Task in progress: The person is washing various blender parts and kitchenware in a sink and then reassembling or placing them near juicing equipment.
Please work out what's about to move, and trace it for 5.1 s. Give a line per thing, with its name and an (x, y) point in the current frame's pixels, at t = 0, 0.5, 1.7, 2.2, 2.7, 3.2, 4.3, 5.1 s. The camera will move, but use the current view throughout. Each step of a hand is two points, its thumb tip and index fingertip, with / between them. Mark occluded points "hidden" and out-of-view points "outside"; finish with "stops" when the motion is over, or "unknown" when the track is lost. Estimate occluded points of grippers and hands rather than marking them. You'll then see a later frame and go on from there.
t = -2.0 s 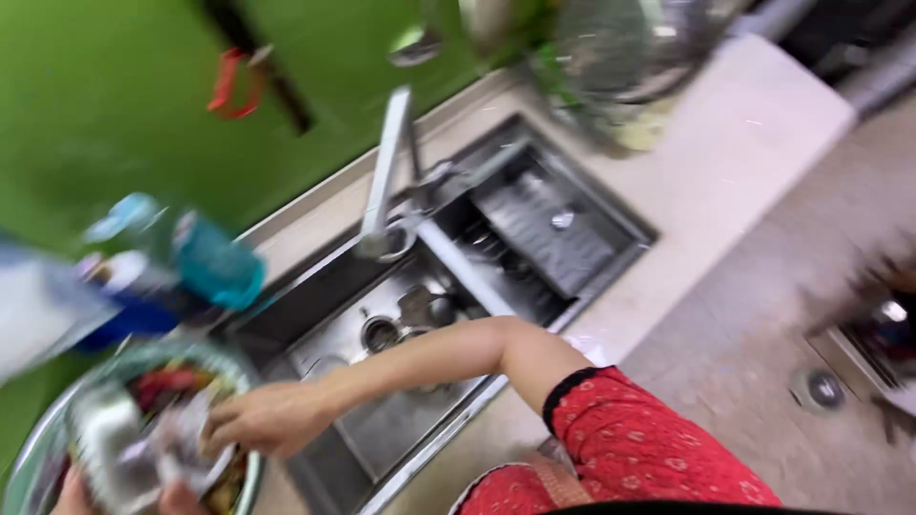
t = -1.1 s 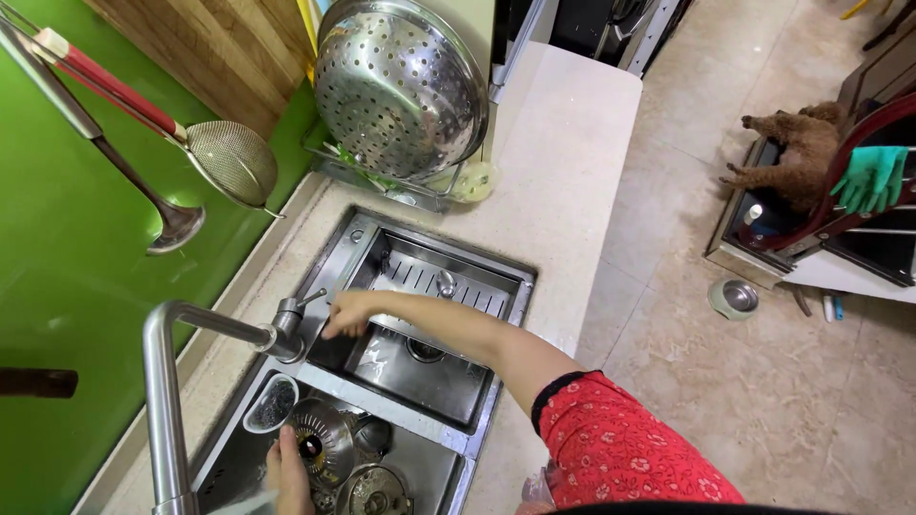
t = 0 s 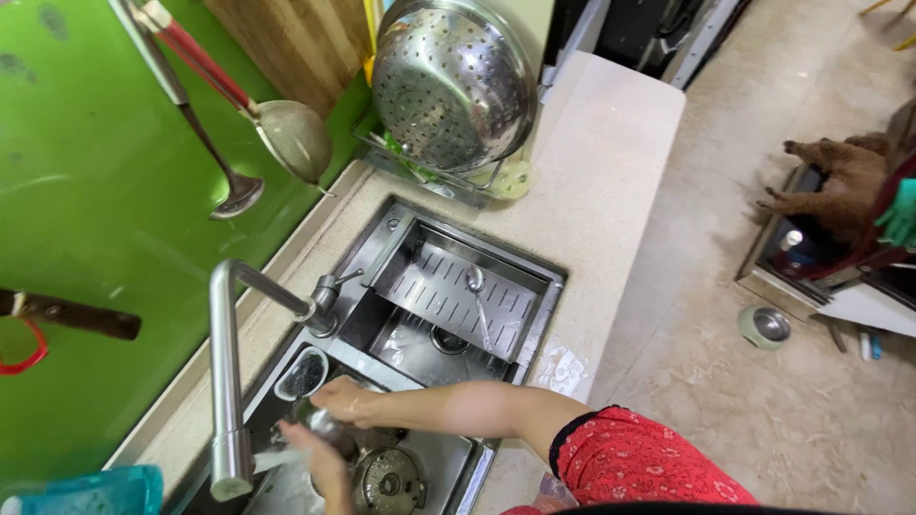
slotted steel juicer strainer: (325, 428) hidden (337, 467) (314, 434) (305, 471) (319, 444) outside (369, 494)
smoky plastic juicer bowl with spout: (388, 482) (388, 482) (388, 482) (388, 482) (388, 482) (388, 482) (335, 433) (298, 483)
left hand: (297, 423)/(290, 413) (278, 472)/(281, 461) (299, 457)/(308, 448) (320, 435)/(321, 432) (312, 471)/(311, 467) (349, 448)/(342, 443) (326, 467)/(301, 443) outside/(250, 501)
right hand: (311, 399)/(309, 407) (344, 467)/(304, 484) (309, 446)/(304, 443) (303, 420)/(285, 415) (286, 455)/(268, 452) (314, 421)/(279, 433) (383, 471)/(350, 484) (383, 457)/(333, 470)

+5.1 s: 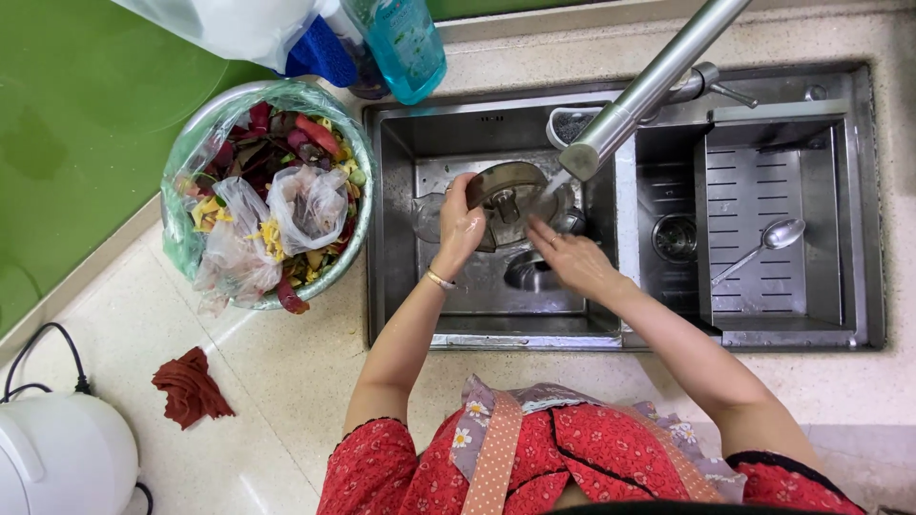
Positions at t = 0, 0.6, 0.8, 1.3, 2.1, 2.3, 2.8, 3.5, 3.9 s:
slotted steel juicer strainer: (535, 270) (553, 264) (582, 243) (543, 220) (535, 203) (531, 215) (603, 228) (706, 248) (706, 245)
smoky plastic juicer bowl with spout: (508, 205) (537, 184) (568, 197) (541, 238) (534, 219) (522, 190) (562, 289) (677, 248) (667, 247)
left hand: (472, 208)/(473, 175) (515, 205)/(520, 194) (539, 208)/(550, 205) (513, 217)/(507, 197) (511, 217)/(503, 187) (509, 235)/(505, 210) (529, 293)/(525, 237) (565, 227)/(563, 203) (576, 243)/(571, 230)
right hand: (564, 261)/(531, 226) (594, 249)/(577, 227) (619, 221)/(613, 201) (571, 188)/(575, 166) (561, 215)/(571, 193) (566, 223)/(584, 184) (629, 269)/(608, 244) (691, 278)/(670, 277) (679, 299)/(661, 300)

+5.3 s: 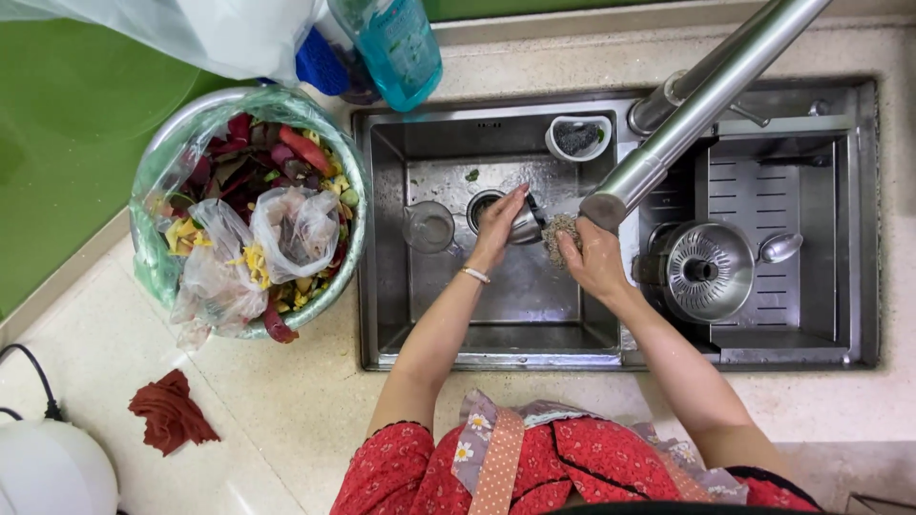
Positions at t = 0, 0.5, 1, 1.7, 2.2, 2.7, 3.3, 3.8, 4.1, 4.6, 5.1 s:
steel juicer reamer cone: (522, 220) (531, 220) (545, 225) (542, 255) (530, 216) (546, 217) (536, 220) (668, 257) (712, 268) (704, 272) (702, 278)
clear plastic measuring cup: (428, 226) (428, 226) (428, 226) (428, 226) (428, 226) (428, 226) (427, 229) (539, 224) (544, 227) (536, 223) (543, 236)
brownish mesh scouring pad: (560, 236) (555, 234) (567, 205) (573, 214) (553, 199) hidden hidden hidden hidden (558, 228) (558, 228)
left hand: (519, 198)/(526, 189) (536, 201)/(533, 195) (536, 213)/(544, 210) (523, 218)/(540, 225) (506, 199)/(531, 195) (529, 212)/(525, 183) (462, 237)/(465, 242) (534, 260)/(524, 257) (540, 266)/(529, 264) (537, 266)/(527, 266) (544, 292)/(540, 274)
right hand: (560, 237)/(571, 233) (569, 214)/(581, 201) (566, 208)/(567, 198) (580, 185)/(576, 178) (550, 198)/(552, 176) (565, 181)/(545, 182) (569, 187)/(534, 201) (634, 263)/(678, 240) (688, 266)/(733, 247) (688, 268)/(727, 251) (536, 268)/(543, 276)

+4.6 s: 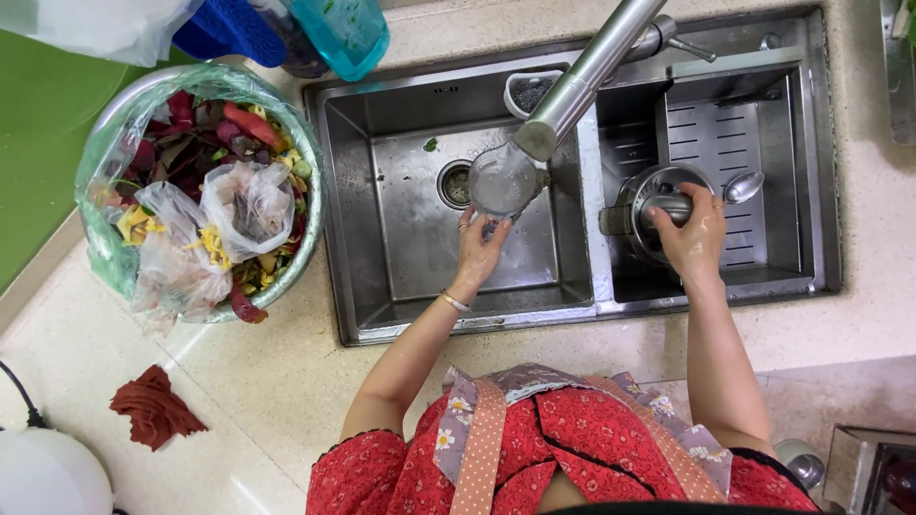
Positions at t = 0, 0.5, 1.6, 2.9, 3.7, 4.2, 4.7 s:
clear plastic measuring cup: (502, 180) (510, 191) (422, 287) (436, 182) hidden hidden (515, 191)
steel faucet lever: (691, 47) (691, 47) hidden hidden hidden hidden (673, 39)
left hand: (508, 225)/(499, 226) (517, 250)/(511, 232) (390, 345)/(395, 342) (458, 165)/(444, 153) (441, 170)/(439, 164) (512, 145)/(537, 155) (467, 200)/(482, 217)
right hand: (654, 209)/(689, 187) (506, 224)/(515, 233) (519, 227)/(512, 216) unknown

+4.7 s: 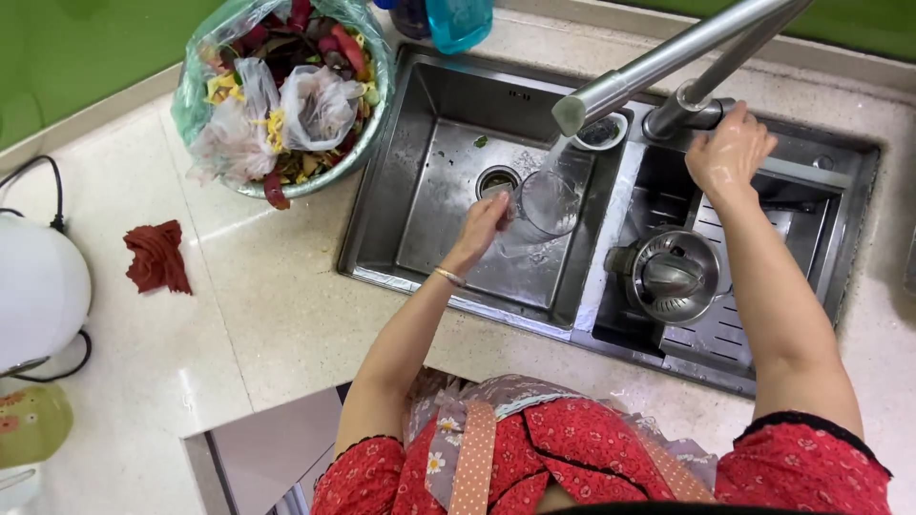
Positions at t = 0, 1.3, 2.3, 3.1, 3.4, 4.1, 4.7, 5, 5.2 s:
slotted steel juicer strainer: (674, 276) hidden outside outside outside outside outside hidden hidden
smoky plastic juicer bowl with spout: (638, 269) (695, 283) outside outside outside outside outside outside outside
steel juicer reamer cone: (671, 275) hidden outside outside outside outside outside hidden hidden
clear plastic measuring cup: (547, 203) (466, 196) outside outside outside outside outside outside outside
steel faucet lever: (734, 122) (744, 140) hidden hidden hidden hidden hidden hidden hidden
left hand: (501, 193)/(508, 216) (536, 226)/(503, 226) outside outside outside outside outside outside outside
right hand: (702, 134)/(742, 99) (726, 338)/(718, 310) outside outside outside outside outside unknown

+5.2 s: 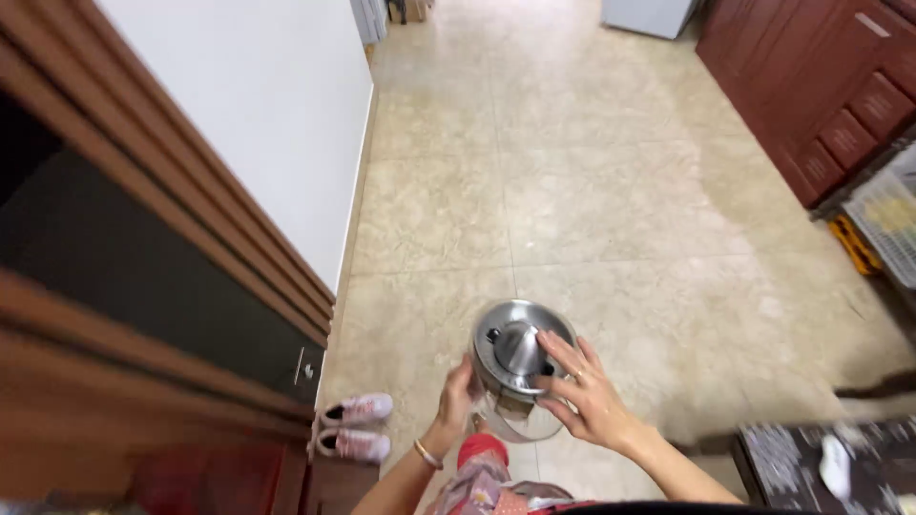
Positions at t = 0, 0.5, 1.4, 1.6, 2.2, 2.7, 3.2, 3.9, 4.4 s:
slotted steel juicer strainer: (524, 348) (565, 92) outside outside outside outside outside outside outside
smoky plastic juicer bowl with spout: (514, 389) (550, 110) outside outside outside outside outside outside outside
steel juicer reamer cone: (520, 348) (562, 93) outside outside outside outside outside outside outside
clear plastic measuring cup: (521, 412) (552, 147) outside outside outside outside outside outside outside
left hand: (472, 362)/(498, 372) (528, 115)/(539, 127) outside outside outside outside outside outside outside
right hand: (550, 409)/(545, 391) (563, 119)/(562, 102) outside outside outside outside outside outside outside

